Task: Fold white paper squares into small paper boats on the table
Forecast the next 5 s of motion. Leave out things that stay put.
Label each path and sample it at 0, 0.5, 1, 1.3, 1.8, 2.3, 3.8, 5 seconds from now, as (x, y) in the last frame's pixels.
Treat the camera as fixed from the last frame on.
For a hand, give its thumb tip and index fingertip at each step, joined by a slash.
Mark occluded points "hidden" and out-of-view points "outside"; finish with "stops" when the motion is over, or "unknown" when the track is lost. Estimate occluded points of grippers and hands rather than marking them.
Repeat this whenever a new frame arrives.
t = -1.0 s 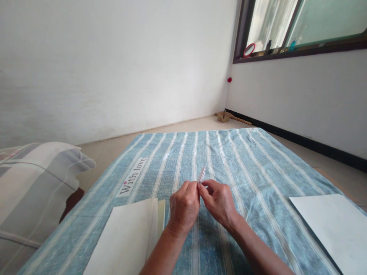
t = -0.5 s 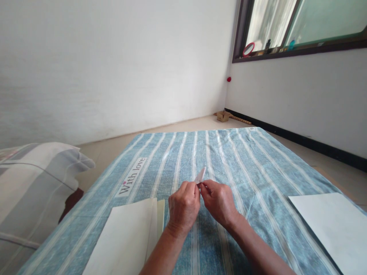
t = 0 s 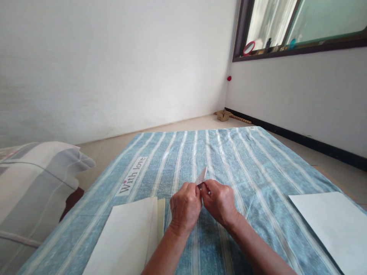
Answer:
small white paper boat: (201, 177) (203, 178) (202, 180) (204, 179) (209, 179) (208, 182) (205, 190) (202, 190)
left hand: (194, 186)/(196, 195) (196, 186)/(199, 196) (193, 186)/(196, 195) (197, 187)/(198, 188) (197, 185)/(199, 179) (193, 186)/(197, 188) (196, 191)/(202, 189) (193, 185)/(198, 185)
right hand: (206, 184)/(205, 194) (207, 185)/(206, 196) (204, 185)/(205, 195) (204, 184)/(204, 193) (208, 180)/(206, 188) (206, 184)/(204, 184) (216, 190)/(210, 192) (213, 194)/(212, 202)

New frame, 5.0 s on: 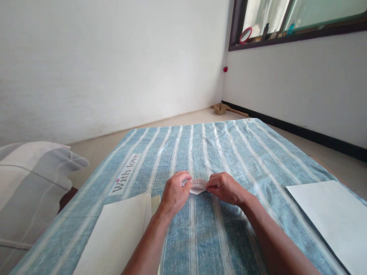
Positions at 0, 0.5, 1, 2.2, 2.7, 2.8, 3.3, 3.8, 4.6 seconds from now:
small white paper boat: (198, 186) (197, 187) (195, 190) (193, 188) (195, 177) (195, 175) (202, 172) (205, 171) (209, 175)
left hand: (189, 181)/(194, 181) (197, 182)/(198, 185) (198, 185)/(197, 186) (195, 183)/(196, 184) (195, 177)/(194, 175) (195, 175)/(195, 173) (202, 171)/(201, 171) (207, 170)/(204, 171) (208, 173)/(209, 170)
right hand: (210, 189)/(208, 197) (210, 189)/(207, 197) (205, 192)/(202, 193) (201, 183)/(198, 186) (203, 178)/(205, 166) (207, 170)/(208, 166) (205, 171)/(206, 174) (210, 170)/(211, 173) (215, 169)/(211, 170)

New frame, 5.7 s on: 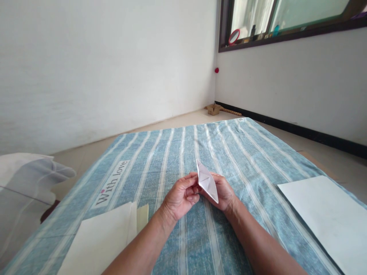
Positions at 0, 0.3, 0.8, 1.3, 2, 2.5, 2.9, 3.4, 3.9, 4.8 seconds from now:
small white paper boat: (206, 182) (202, 183) (195, 182) (198, 183) (200, 186) (197, 183) (190, 175) (189, 177) (189, 175) (188, 173)
left hand: (199, 179)/(198, 178) (195, 179)/(195, 182) (190, 178)/(189, 182) (191, 180)/(191, 183) (194, 179)/(193, 185) (191, 177)/(189, 183) (185, 174)/(187, 175) (182, 175)/(185, 176) (184, 173)/(186, 177) (184, 172)/(187, 176)
right hand: (202, 179)/(200, 177) (200, 180)/(200, 182) (202, 171)/(202, 174) (204, 179)/(198, 182) (203, 178)/(202, 184) (202, 177)/(198, 173) (193, 185)/(192, 186) (189, 187)/(192, 185) (192, 184)/(194, 183) (192, 183)/(190, 186)

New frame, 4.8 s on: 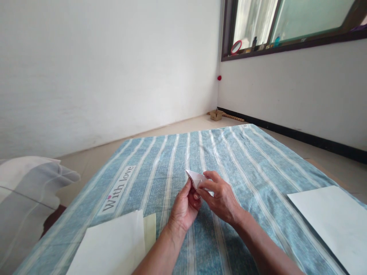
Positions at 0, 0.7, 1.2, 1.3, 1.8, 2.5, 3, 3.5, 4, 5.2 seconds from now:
small white paper boat: (196, 180) (198, 179) (206, 192) (209, 195) (210, 197) (213, 188) (212, 189) (215, 187) (212, 188) (225, 151)
left hand: (192, 178)/(195, 182) (189, 178)/(194, 182) (199, 184)/(198, 188) (203, 186)/(202, 191) (206, 186)/(204, 194) (206, 184)/(206, 185) (212, 201)/(211, 187) (205, 195)/(211, 195) (200, 193)/(206, 190) (197, 193)/(201, 188)
right hand: (201, 190)/(199, 193) (204, 188)/(205, 192) (207, 180)/(207, 175) (207, 183)/(204, 181) (210, 185)/(205, 185) (220, 176)/(214, 178) (222, 180)/(219, 175) (233, 184)/(219, 182) (231, 187)/(222, 188) (233, 155)/(228, 157)

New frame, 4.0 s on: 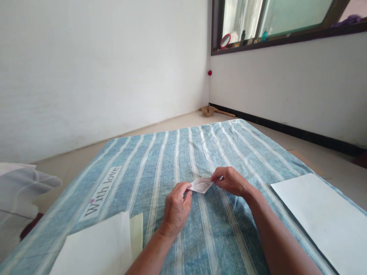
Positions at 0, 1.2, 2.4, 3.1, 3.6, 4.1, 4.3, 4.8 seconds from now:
small white paper boat: (201, 185) (213, 146) (217, 152) stops
white paper sheet with writing: (93, 246) (93, 246) (93, 246) (93, 246) outside outside hidden hidden
left hand: (188, 191)/(193, 188) (185, 191)/(189, 186) (184, 186)/(187, 186) (153, 230)/(156, 227) outside outside outside unknown
right hand: (218, 183)/(210, 185) (221, 151)/(217, 153) (207, 216)/(205, 213) (225, 273)/(210, 264) outside/(214, 269) outside/(216, 268) outside/(216, 268) outside

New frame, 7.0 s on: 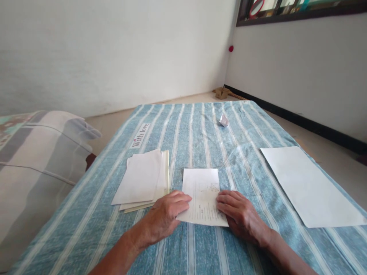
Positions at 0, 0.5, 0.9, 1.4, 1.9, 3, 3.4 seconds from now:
white paper sheet with writing: (201, 196) (198, 180) stops
left hand: (181, 214)/(189, 217) (188, 182)/(189, 185) (189, 180)/(184, 185) (185, 182)/(183, 176) (185, 183)/(186, 184) stops
right hand: (224, 210)/(216, 212) (214, 183)/(221, 192) (215, 185)/(220, 192) (215, 186)/(216, 186) (216, 186)/(216, 179) (213, 187)/(213, 188) (212, 183)/(211, 182)

